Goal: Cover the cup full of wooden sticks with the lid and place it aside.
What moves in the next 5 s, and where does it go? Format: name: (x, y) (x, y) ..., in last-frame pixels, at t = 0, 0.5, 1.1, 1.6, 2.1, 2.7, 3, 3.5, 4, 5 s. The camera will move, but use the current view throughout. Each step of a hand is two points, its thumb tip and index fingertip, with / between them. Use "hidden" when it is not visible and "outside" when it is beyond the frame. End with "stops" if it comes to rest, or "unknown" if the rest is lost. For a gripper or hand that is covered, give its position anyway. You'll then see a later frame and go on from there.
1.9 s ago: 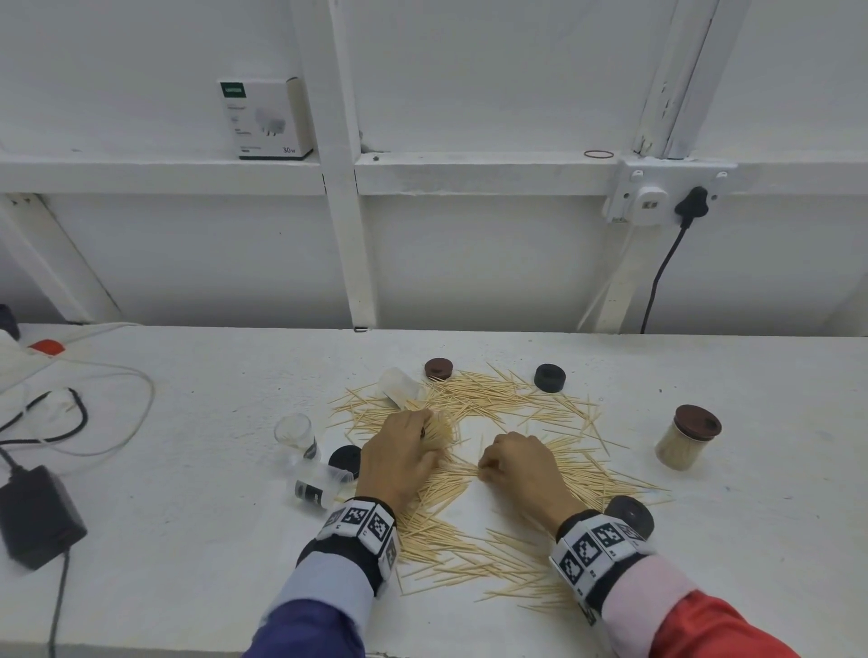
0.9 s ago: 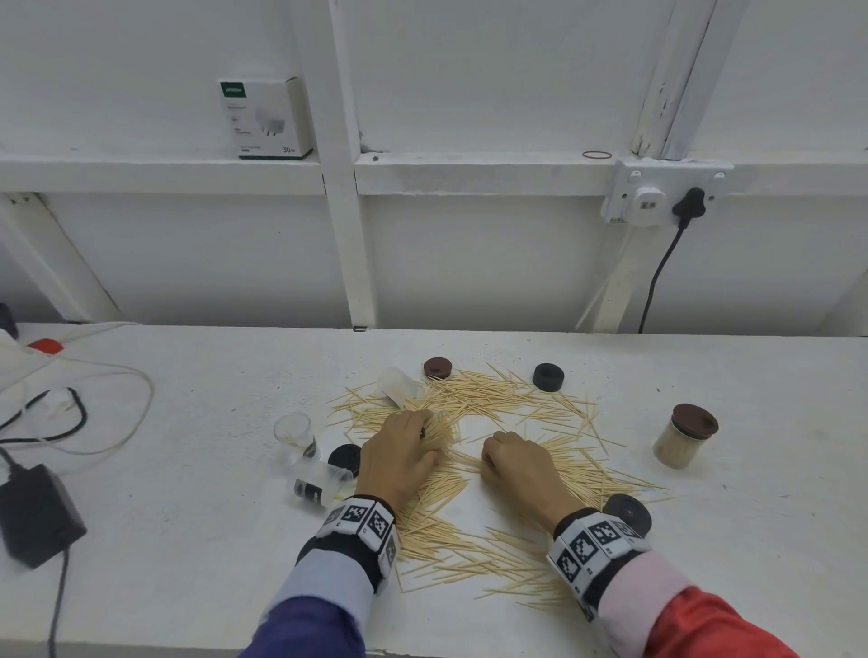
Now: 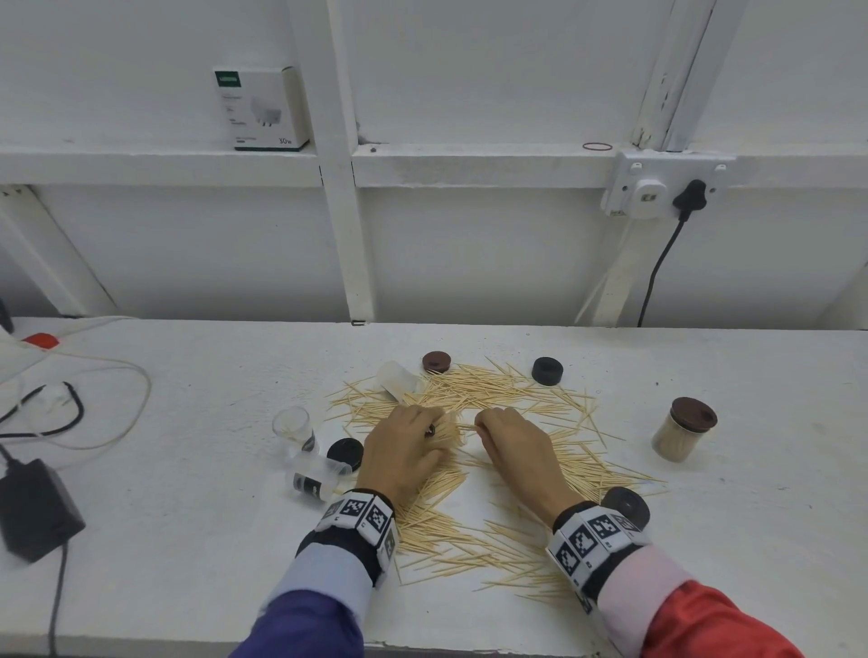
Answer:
clear plastic cup full of toothpicks: (442, 430) (458, 444) (445, 428) (440, 418) (446, 425) (442, 425) (455, 438) (461, 439) (449, 424) (440, 417)
left hand: (445, 448)/(443, 409) (470, 464)/(458, 439) (467, 445)/(450, 417) (449, 436)/(432, 403) (455, 441)/(440, 407) (441, 439)/(434, 407) (458, 457)/(454, 424) (468, 458)/(454, 435) (464, 438)/(444, 413) (452, 434)/(432, 407)
right hand: (480, 428)/(480, 432) (477, 426)/(475, 424) (458, 436)/(452, 402) (460, 453)/(466, 425) (490, 451)/(483, 457) (486, 418)/(485, 416) (475, 436)/(472, 434) (494, 446)/(449, 405) (457, 439)/(456, 388) (481, 427)/(478, 390)

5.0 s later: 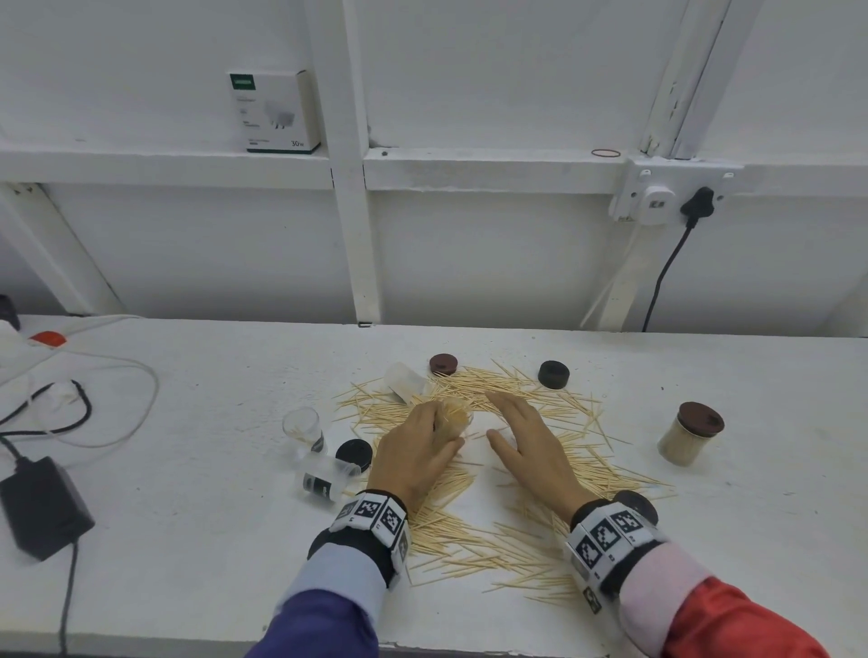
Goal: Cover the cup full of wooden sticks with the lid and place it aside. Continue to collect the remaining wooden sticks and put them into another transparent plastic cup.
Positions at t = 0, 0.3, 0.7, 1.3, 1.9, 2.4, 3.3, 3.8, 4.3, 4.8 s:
clear plastic cup full of toothpicks: (449, 419) (442, 412) (438, 407) (436, 409) (438, 411) (439, 410) (455, 419) (631, 393) (634, 400) (636, 406)
brown round lid: (442, 364) (442, 364) (442, 364) (434, 363) (453, 361) (456, 380) (468, 404) (635, 366) (641, 376) (647, 386)
left hand: (461, 436)/(441, 409) (454, 426)/(432, 400) (447, 421)/(426, 395) (444, 423)/(424, 396) (448, 424)/(429, 399) (451, 425)/(431, 407) (472, 435)/(448, 402) (459, 433)/(457, 405) (437, 431)/(446, 406) (368, 415)/(376, 384)
right hand: (490, 429)/(487, 393) (503, 416)/(497, 399) (483, 378)/(475, 363) (440, 364)/(431, 360) (449, 373)/(450, 354) (453, 384)/(446, 372) (461, 426)/(453, 398) (646, 385)/(626, 368) (563, 369)/(553, 350) (428, 400)/(415, 387)

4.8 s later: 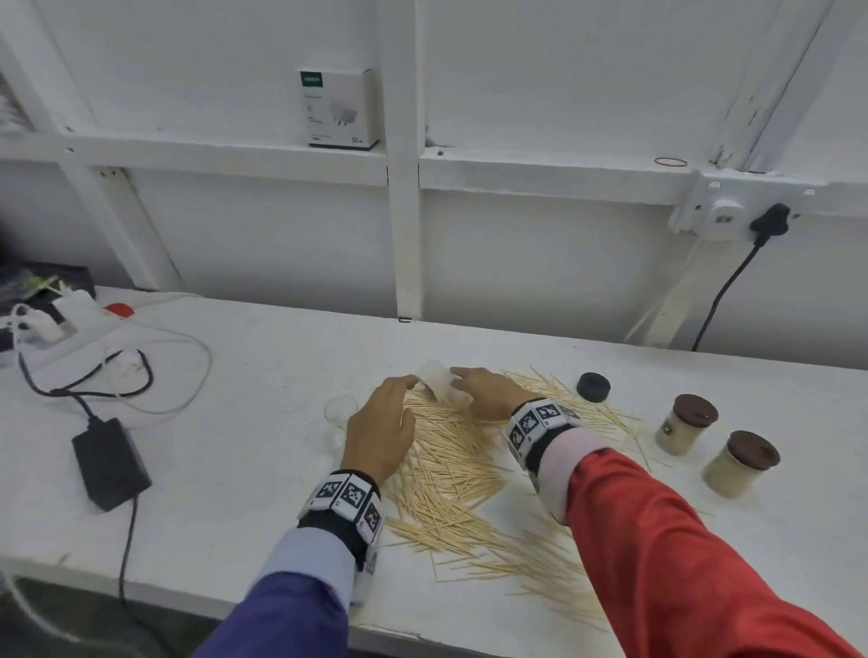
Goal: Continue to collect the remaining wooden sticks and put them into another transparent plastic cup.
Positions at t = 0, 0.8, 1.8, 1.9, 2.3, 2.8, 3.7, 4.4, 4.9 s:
clear plastic cup with black label: (437, 379) (470, 405) (480, 414) (480, 415) (481, 416) (481, 417) stops
left hand: (405, 410)/(415, 380) (471, 427)/(462, 387) (484, 433)/(470, 394) (484, 434)/(470, 395) (482, 437)/(471, 397) (482, 435)/(473, 397) (475, 436)/(477, 396) (483, 436)/(476, 395) (486, 438)/(477, 397)
right hand: (464, 401)/(451, 386) (522, 423)/(508, 387) (519, 432)/(506, 384) (518, 431)/(509, 400) (523, 423)/(527, 422) (541, 430)/(540, 425) (536, 410)/(545, 419) (524, 399)/(519, 412) (528, 392)/(528, 392)

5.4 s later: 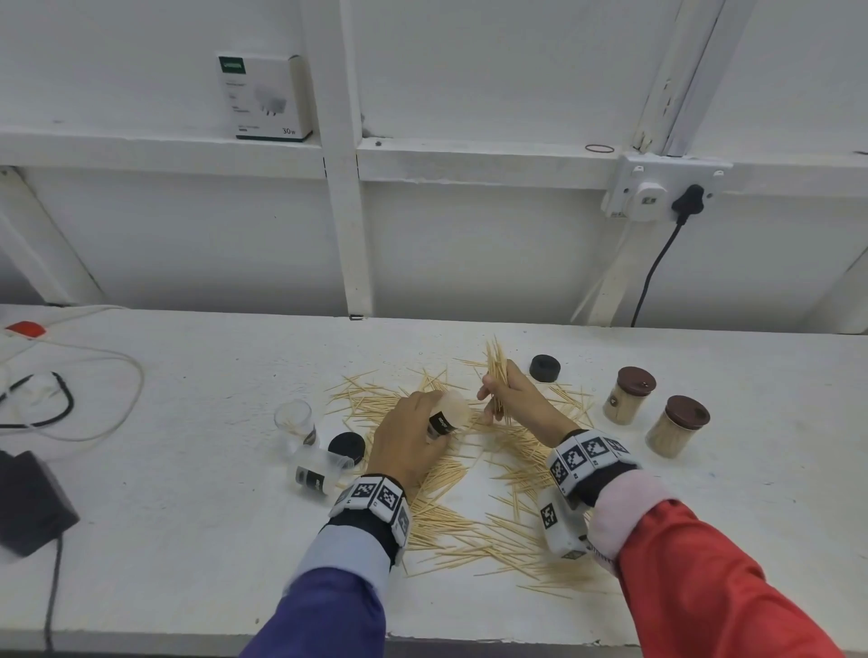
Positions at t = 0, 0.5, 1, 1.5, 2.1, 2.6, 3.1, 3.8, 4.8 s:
clear plastic cup with black label: (448, 414) (451, 418) (448, 413) (445, 410) (440, 405) (441, 410) (444, 410) (446, 393) (443, 417)
bunch of toothpicks: (496, 374) (498, 359) (475, 366) (458, 394) hidden hidden hidden hidden hidden
left hand: (449, 432)/(440, 391) (452, 435)/(445, 395) (458, 430)/(450, 398) (452, 426)/(441, 391) (441, 425)/(430, 385) (441, 428)/(432, 388) (448, 427)/(437, 389) (444, 424)/(430, 374) (445, 431)/(439, 390)
right hand: (485, 374)/(486, 377) (483, 356)/(484, 360) (458, 365)/(450, 375) (463, 368)/(458, 377) (456, 393)/(448, 383) (465, 397)/(465, 373) (457, 376)/(451, 367) (452, 391)/(455, 373) (538, 429)/(530, 413)

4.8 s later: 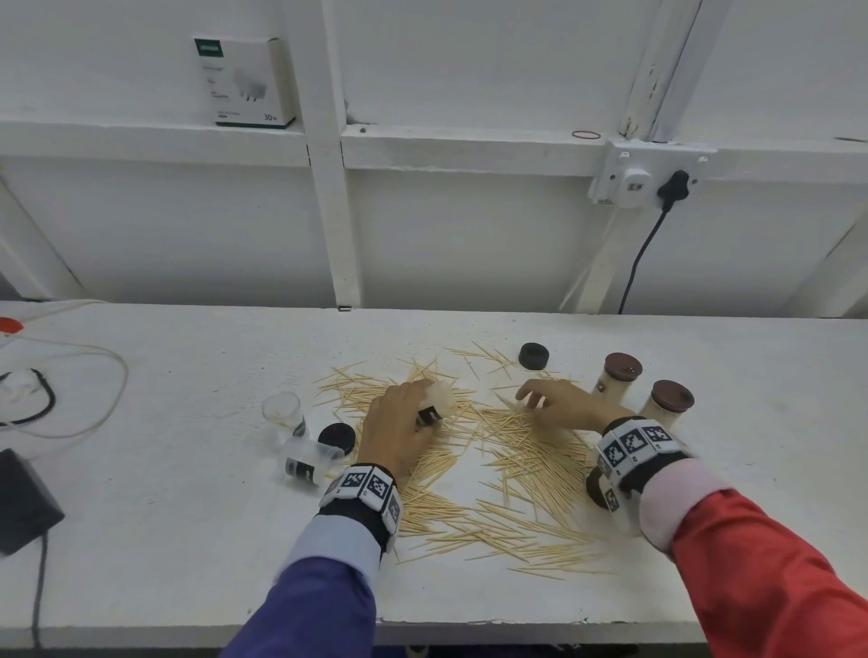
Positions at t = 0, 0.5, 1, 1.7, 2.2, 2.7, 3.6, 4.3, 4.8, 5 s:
bunch of toothpicks: hidden hidden hidden hidden hidden (479, 380) (447, 394) stops
left hand: (435, 419)/(429, 380) (436, 419)/(428, 382) (436, 422)/(430, 386) (435, 427)/(434, 395) (437, 427)/(432, 392) (435, 422)/(429, 387) (436, 420)/(434, 397) (443, 418)/(435, 394) (454, 415)/(441, 395) (453, 413)/(441, 390)
right hand: (528, 415)/(519, 400) (508, 438)/(501, 405) (515, 421)/(525, 420) (507, 419)/(501, 406) (502, 404)/(503, 404) (486, 387)/(497, 398) (470, 391)/(466, 388) (457, 402)/(447, 383) (464, 394)/(450, 378) (454, 389)/(448, 384)

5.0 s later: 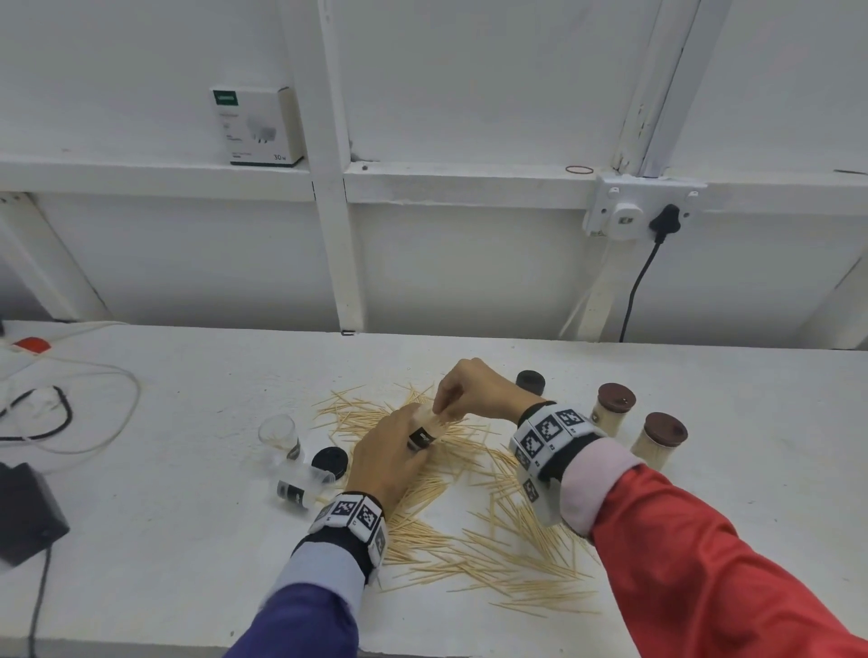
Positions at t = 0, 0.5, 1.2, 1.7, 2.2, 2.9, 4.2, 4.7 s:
bunch of toothpicks: hidden hidden hidden hidden hidden hidden (480, 410) (486, 388)
right hand: (444, 416)/(438, 412) (452, 406)/(436, 398) (449, 417)/(440, 412) (446, 404)/(443, 395) (483, 429)/(480, 414) (531, 468)/(515, 443) (486, 417)/(489, 422) (475, 381)/(477, 389)

